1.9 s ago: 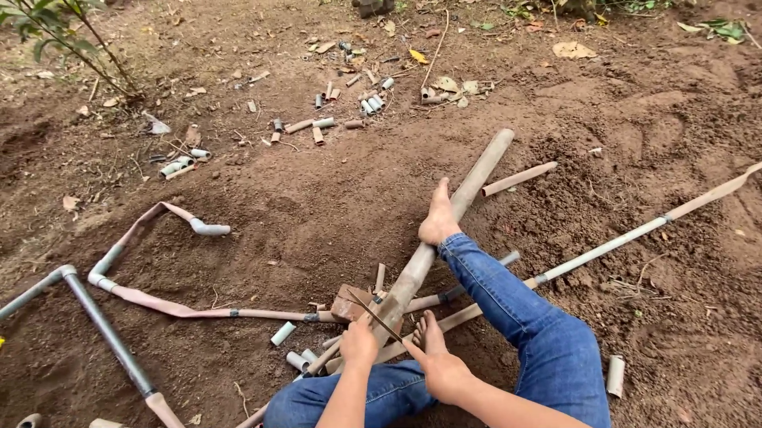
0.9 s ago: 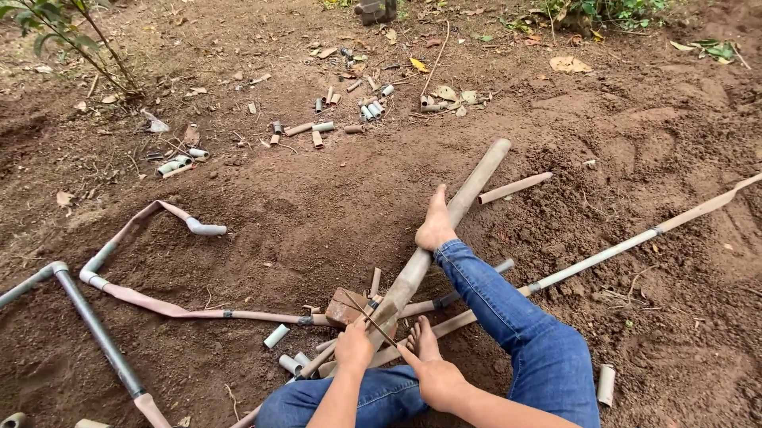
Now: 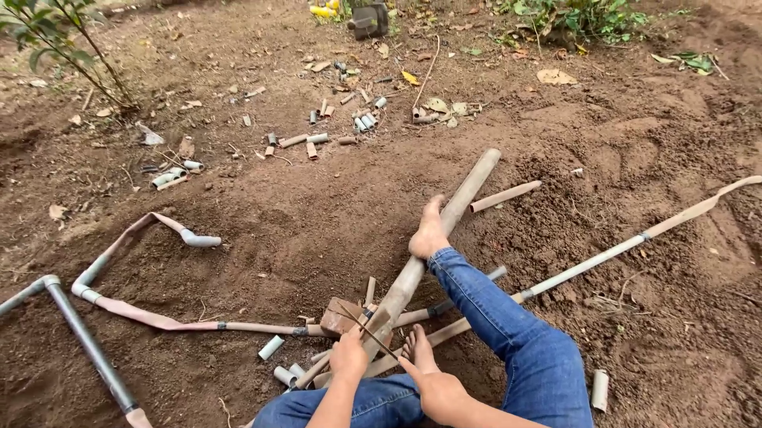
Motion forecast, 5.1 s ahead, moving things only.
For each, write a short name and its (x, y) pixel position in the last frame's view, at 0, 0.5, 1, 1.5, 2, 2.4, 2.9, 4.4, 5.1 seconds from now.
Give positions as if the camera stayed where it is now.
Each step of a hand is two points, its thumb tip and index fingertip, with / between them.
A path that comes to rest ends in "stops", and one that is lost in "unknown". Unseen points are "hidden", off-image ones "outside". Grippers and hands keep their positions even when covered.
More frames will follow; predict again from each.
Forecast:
thin dark hacksaw blade: (370, 334) (371, 337) (368, 332) (367, 333) (371, 338) (379, 343) stops
right hand: (424, 228)/(441, 193) (423, 231)/(442, 192) (439, 211)/(432, 204) (424, 218)/(438, 196) (420, 229)/(436, 194) (429, 224)/(435, 199) (444, 195)/(434, 206) (446, 196)/(439, 214) (431, 207)/(439, 199)

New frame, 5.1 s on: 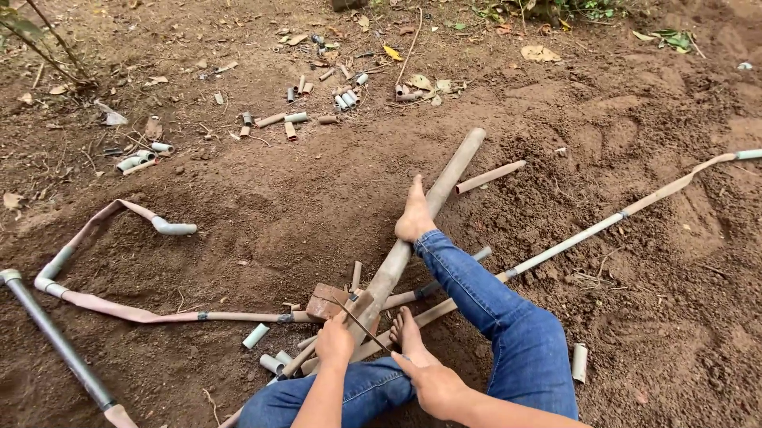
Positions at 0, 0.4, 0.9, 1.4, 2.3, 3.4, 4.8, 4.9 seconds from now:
thin dark hacksaw blade: (363, 327) (357, 318) (353, 315) (356, 316) (368, 334) (361, 323) (369, 336) (367, 335)
right hand: (414, 188)/(422, 180) (412, 205)/(419, 179) (420, 191)/(419, 184) (396, 380)/(383, 339) (406, 404)/(392, 359) (400, 382)/(383, 339) (412, 387)/(396, 354) (406, 378)/(394, 339)

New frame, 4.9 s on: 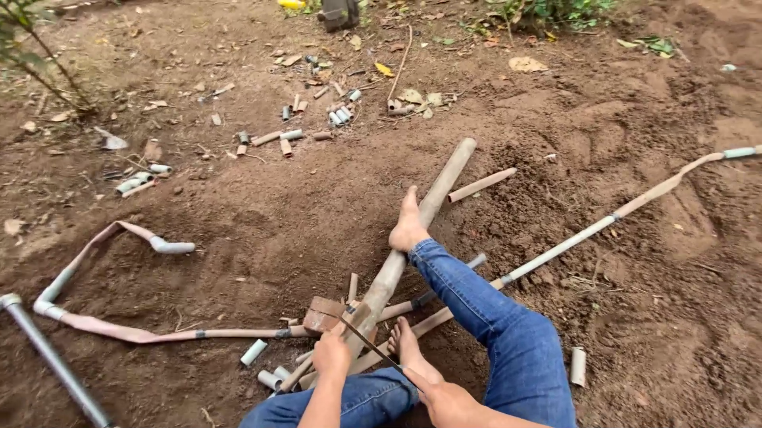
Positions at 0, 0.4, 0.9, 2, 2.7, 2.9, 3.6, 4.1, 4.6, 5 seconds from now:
thin dark hacksaw blade: (371, 345) (366, 342) (359, 335) (364, 338) (360, 332) (367, 335) (370, 339) (375, 346) (379, 345) (375, 352)
left hand: (337, 338)/(347, 328) (338, 337)/(340, 334) (337, 336)/(336, 329) (342, 337)/(342, 331) (342, 335)/(345, 326) (343, 334)/(344, 327) (345, 335)/(344, 328) (340, 336)/(341, 333) (337, 331)/(334, 326) (323, 321)/(330, 327)
right hand: (411, 387)/(398, 348) (414, 376)/(400, 345) (403, 381)/(394, 335) (407, 380)/(397, 328) (403, 369)/(393, 329) (419, 390)/(399, 358) (417, 400)/(401, 362) (417, 184)/(408, 206) (415, 177)/(412, 202) (410, 182)/(410, 212)

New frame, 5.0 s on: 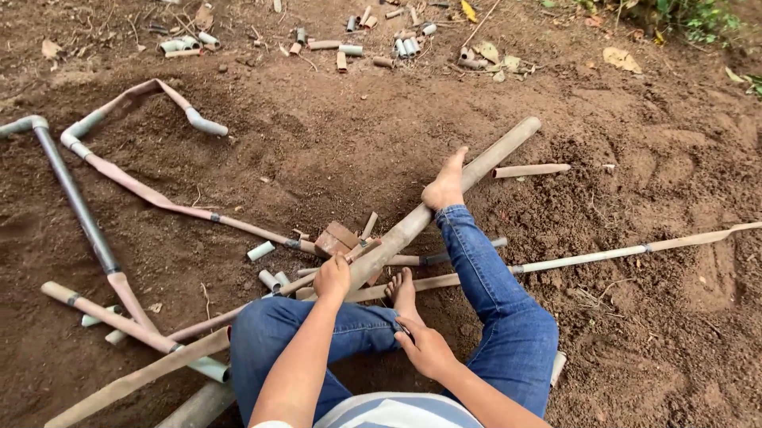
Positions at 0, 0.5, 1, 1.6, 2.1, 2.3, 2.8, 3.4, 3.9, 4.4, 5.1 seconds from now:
left hand: (337, 254)/(339, 261) (340, 258)/(340, 268) (340, 247)/(340, 260) (344, 263)/(346, 273) (338, 255)/(341, 269) (341, 257)/(341, 270) (341, 259)/(341, 272) (340, 259)/(340, 274) (340, 260)/(340, 274) (346, 274)/(347, 271) (347, 274)/(349, 275)
right hand: (471, 145)/(453, 176) (436, 191)/(460, 148) (435, 202)/(453, 162) (450, 176)/(458, 153) (473, 148)/(450, 173) (476, 145)/(453, 172) (473, 146)/(454, 170) (478, 152)/(454, 162) stops

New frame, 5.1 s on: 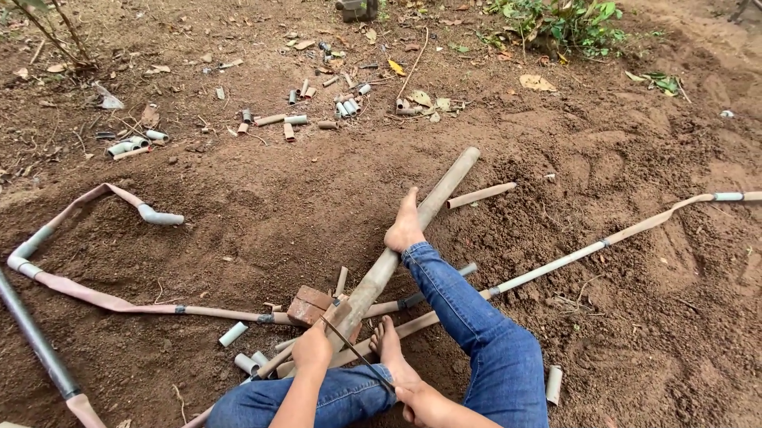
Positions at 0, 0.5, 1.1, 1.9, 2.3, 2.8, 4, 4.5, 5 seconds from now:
thin dark hacksaw blade: (357, 352) (350, 346) (349, 347) (354, 352) (346, 347) (339, 337) (353, 353) stops
right hand: (421, 191)/(405, 201) (402, 212)/(410, 190) (421, 191)/(404, 203) (418, 193)/(408, 201) (398, 233)/(412, 186) (424, 188)/(407, 213) (428, 191)/(410, 213) (410, 220)/(417, 194) (428, 188)/(411, 215)

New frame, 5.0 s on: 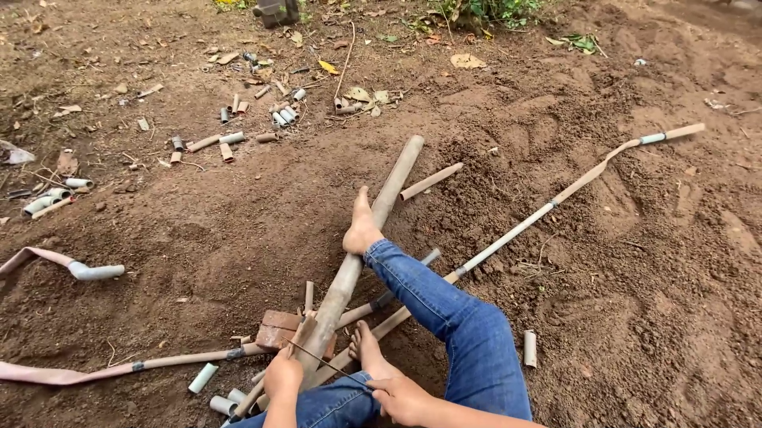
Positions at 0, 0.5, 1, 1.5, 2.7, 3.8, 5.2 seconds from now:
thin dark hacksaw blade: (330, 364) (324, 359) (305, 351) (319, 360) (321, 358) (311, 354) (315, 353)
right hand: (371, 187)/(362, 217) (370, 188)/(360, 216) (361, 207)/(357, 207) (350, 220)/(355, 197) (355, 200)/(360, 198) (346, 237)/(356, 193) (363, 193)/(356, 201)

